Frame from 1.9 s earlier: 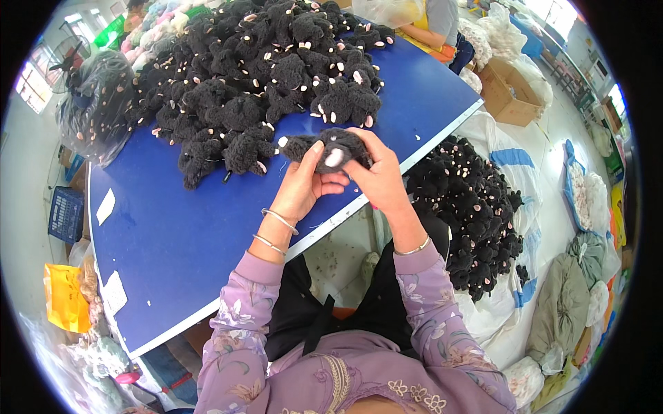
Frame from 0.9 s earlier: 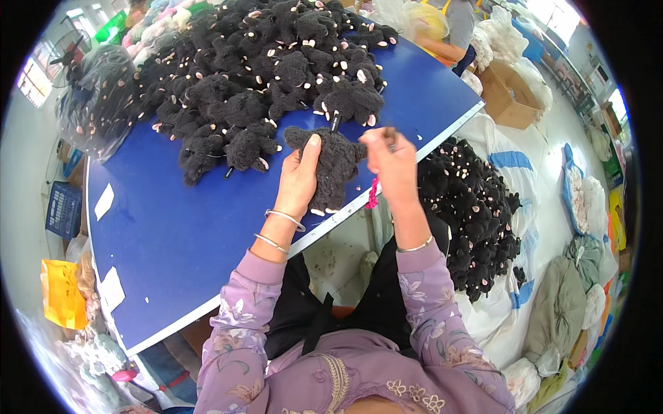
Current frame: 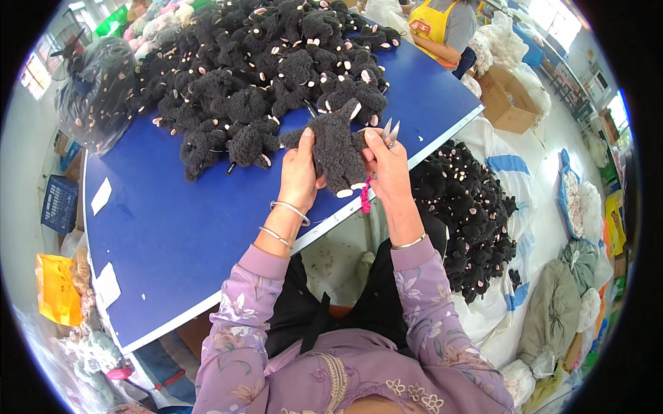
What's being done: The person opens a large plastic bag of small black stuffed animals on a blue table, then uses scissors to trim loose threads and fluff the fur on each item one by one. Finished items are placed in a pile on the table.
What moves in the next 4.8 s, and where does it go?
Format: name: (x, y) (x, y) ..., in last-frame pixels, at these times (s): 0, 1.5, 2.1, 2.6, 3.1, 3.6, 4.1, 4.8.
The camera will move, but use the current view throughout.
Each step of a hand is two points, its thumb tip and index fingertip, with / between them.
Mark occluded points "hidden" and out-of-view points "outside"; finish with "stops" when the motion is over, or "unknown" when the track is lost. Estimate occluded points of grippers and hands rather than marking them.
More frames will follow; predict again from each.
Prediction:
black plush lamb: (337, 150) (318, 134) (335, 147) (530, 164) hidden hidden hidden hidden
black plush lamb: (253, 143) (253, 143) (253, 143) (267, 139) (321, 172) (300, 153) (306, 158) (314, 161)
thread snips with pink cord: (390, 137) (365, 156) (372, 147) (392, 132) (355, 159) (343, 160) (364, 146) (344, 156)
left hand: (308, 130)/(329, 149) (312, 139)/(329, 138) (342, 155)/(346, 162) (265, 156)/(255, 136) (304, 155)/(309, 162) (285, 142)/(295, 143) (290, 142)/(299, 145) (320, 158)/(320, 149)
right hand: (368, 133)/(364, 134) (348, 155)/(352, 142) (359, 142)/(360, 134) (375, 130)/(372, 125) (333, 160)/(330, 151) (328, 160)/(339, 154) (340, 152)/(338, 157) (332, 159)/(332, 162)

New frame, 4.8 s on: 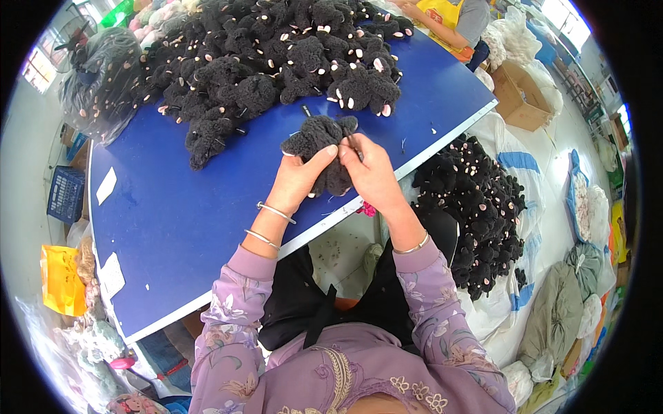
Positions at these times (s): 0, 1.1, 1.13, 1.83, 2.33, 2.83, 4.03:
black plush lamb: (323, 150) (306, 149) (306, 149) (311, 152) (314, 152) (311, 151) (317, 141)
thread snips with pink cord: (354, 146) (335, 155) (335, 155) (371, 156) (383, 145) (350, 156) (362, 163)
left hand: (330, 147)/(330, 137) (311, 138)/(306, 131) (312, 138)/(307, 131) (314, 137)/(313, 137) (311, 135)/(313, 132) (312, 135)/(312, 132) (328, 151)/(317, 141)
right hand: (342, 148)/(342, 152) (337, 158)/(350, 169) (337, 157)/(350, 169) (346, 152)/(348, 150) (371, 139)/(371, 151) (338, 164)/(351, 159) (335, 157)/(339, 149)

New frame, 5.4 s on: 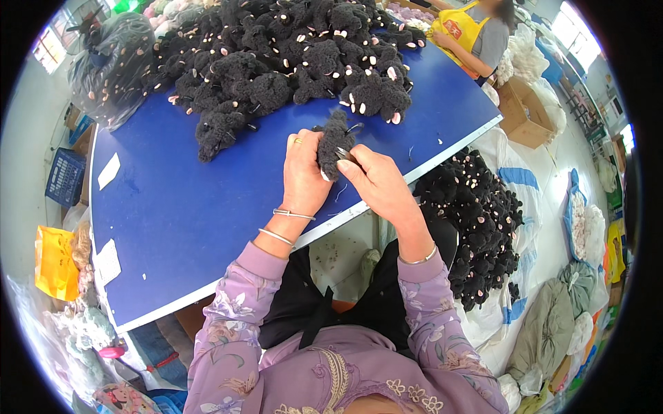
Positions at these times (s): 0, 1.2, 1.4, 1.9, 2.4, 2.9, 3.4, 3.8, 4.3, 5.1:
black plush lamb: (335, 143) (340, 162) (337, 157) (345, 154) (339, 143) (325, 129) (339, 135) (348, 128) (537, 186) hidden
black plush lamb: (220, 132) (220, 132) (220, 132) (220, 132) (220, 132) (220, 132) (220, 132) (220, 132) (194, 130) (222, 113)
thread snips with pink cord: (347, 156) (394, 137) (417, 130) (384, 138) (412, 129) (446, 133) (396, 134) (403, 134) (436, 134) (446, 145)
left hand: (333, 156)/(327, 140) (333, 152)/(339, 142) (320, 147)/(332, 139) (332, 151)/(343, 152) (334, 148)/(342, 153) (318, 136)/(331, 139) (332, 140)/(341, 157) (339, 143)/(346, 159) (231, 130)/(205, 115) (215, 140)/(210, 130)
right hand: (341, 164)/(353, 166) (381, 140)/(375, 145) (403, 128)/(391, 122) (357, 142)/(363, 134) (382, 124)/(384, 121) (422, 121)/(414, 133) (377, 135)/(370, 131) (379, 139)/(379, 131) (434, 121)/(421, 128) (361, 148)/(355, 150)

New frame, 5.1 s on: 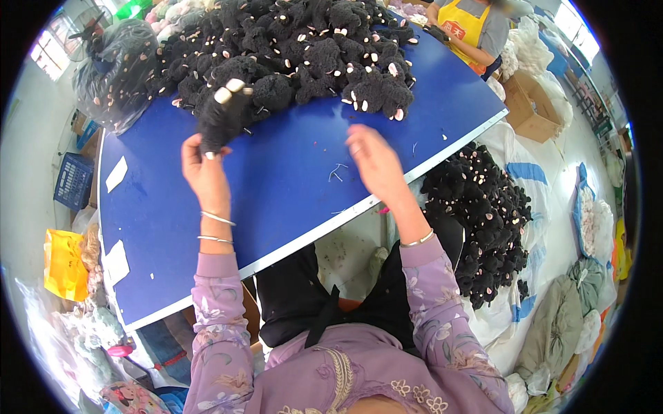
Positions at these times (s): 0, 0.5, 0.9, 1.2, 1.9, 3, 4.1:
black plush lamb: (223, 117) (234, 91) (162, 152) (160, 147) (361, 159) (344, 153) (340, 148)
thread snips with pink cord: (448, 139) (453, 145) (438, 136) (424, 132) (388, 143) (414, 139) (366, 144)
left hand: (216, 143)/(211, 134) (272, 136)/(276, 124) (301, 160)/(306, 155) (170, 157)/(152, 147) (346, 184)/(337, 156) (334, 163)/(335, 146) (329, 158)/(331, 141)
right hand: (361, 146)/(355, 148) (467, 127)/(455, 122) (430, 127)/(416, 131) (414, 126)/(401, 131) (363, 150)/(363, 143) (392, 134)/(386, 141) (366, 148)/(374, 167)

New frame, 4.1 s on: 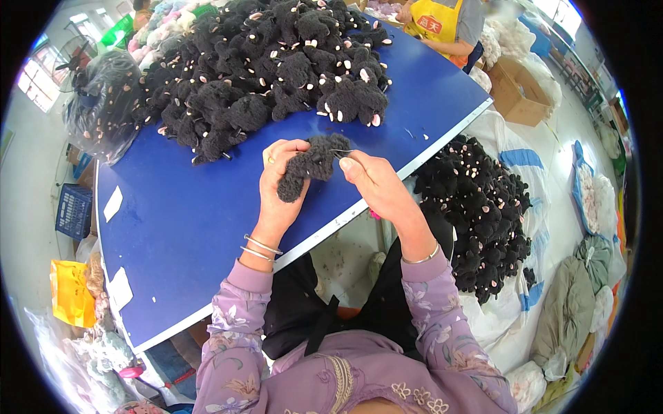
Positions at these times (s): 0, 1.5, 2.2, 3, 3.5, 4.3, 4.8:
black plush lamb: (312, 164) (316, 162) (299, 160) (317, 171) (286, 148) (294, 149) (294, 150)
thread snips with pink cord: (344, 154) (367, 146) (405, 137) (365, 139) (337, 170) (343, 155) (342, 164)
left hand: (310, 172)/(308, 156) (305, 162)/(312, 147) (280, 155)/(291, 147) (299, 153)/(312, 145) (274, 145)/(285, 137) (309, 159)/(305, 148) (312, 160)/(309, 152)
right hand: (343, 159)/(355, 176) (346, 152)/(348, 155) (390, 130)/(375, 142) (345, 137)/(345, 145) (313, 175)/(322, 164) (333, 160)/(331, 161) (325, 166)/(329, 164)

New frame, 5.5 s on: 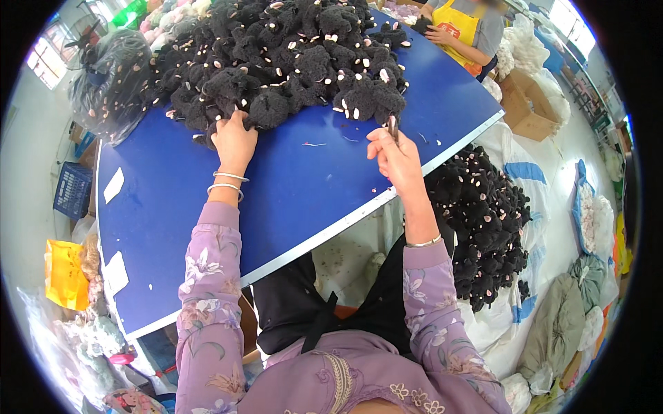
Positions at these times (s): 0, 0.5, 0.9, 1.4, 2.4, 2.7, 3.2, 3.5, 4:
black plush lamb: (269, 108) (271, 97) (277, 97) (337, 157) (340, 164) (340, 172) (355, 172) (333, 158) (323, 152)
thread snips with pink cord: (394, 130) (374, 145) (376, 146) (368, 158) (380, 170) (371, 170) (400, 143) (389, 150) (389, 146)
left hand: (252, 127)/(244, 113) (277, 121)/(248, 88) (275, 111)/(269, 99) (326, 164)/(321, 153) (334, 169)/(328, 157) (337, 164)/(331, 151) (348, 181)/(354, 168) (327, 158)/(335, 150) (305, 143)/(313, 147)
right hand: (383, 131)/(372, 139) (363, 146)/(356, 155) (363, 145)/(356, 155) (352, 155)/(355, 152) (373, 148)/(366, 158) (351, 163)/(356, 151) (380, 144)/(376, 149) (380, 141)/(369, 148) (373, 145)/(368, 147)

